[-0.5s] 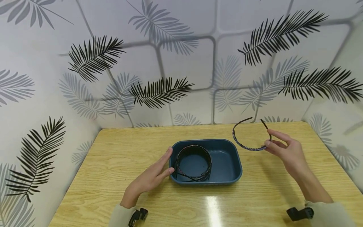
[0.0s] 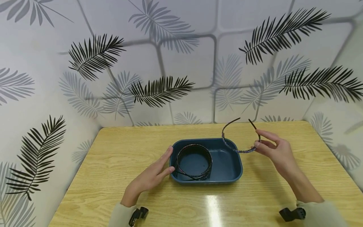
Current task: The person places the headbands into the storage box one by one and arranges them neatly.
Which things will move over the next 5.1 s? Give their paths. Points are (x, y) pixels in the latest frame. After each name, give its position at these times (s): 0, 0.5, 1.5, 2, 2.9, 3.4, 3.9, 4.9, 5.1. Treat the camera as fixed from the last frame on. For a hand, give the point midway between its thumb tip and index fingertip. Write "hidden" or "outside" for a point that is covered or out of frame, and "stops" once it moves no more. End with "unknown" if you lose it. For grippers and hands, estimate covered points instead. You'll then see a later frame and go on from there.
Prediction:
thin blue beaded headband: (240, 151) (228, 158) (196, 170) (195, 174) (195, 177) (195, 176) (195, 172) (194, 177) (194, 177)
right hand: (249, 135) (237, 139) (209, 147) (206, 149) (206, 150) (206, 148) (206, 146) (205, 151) (205, 152)

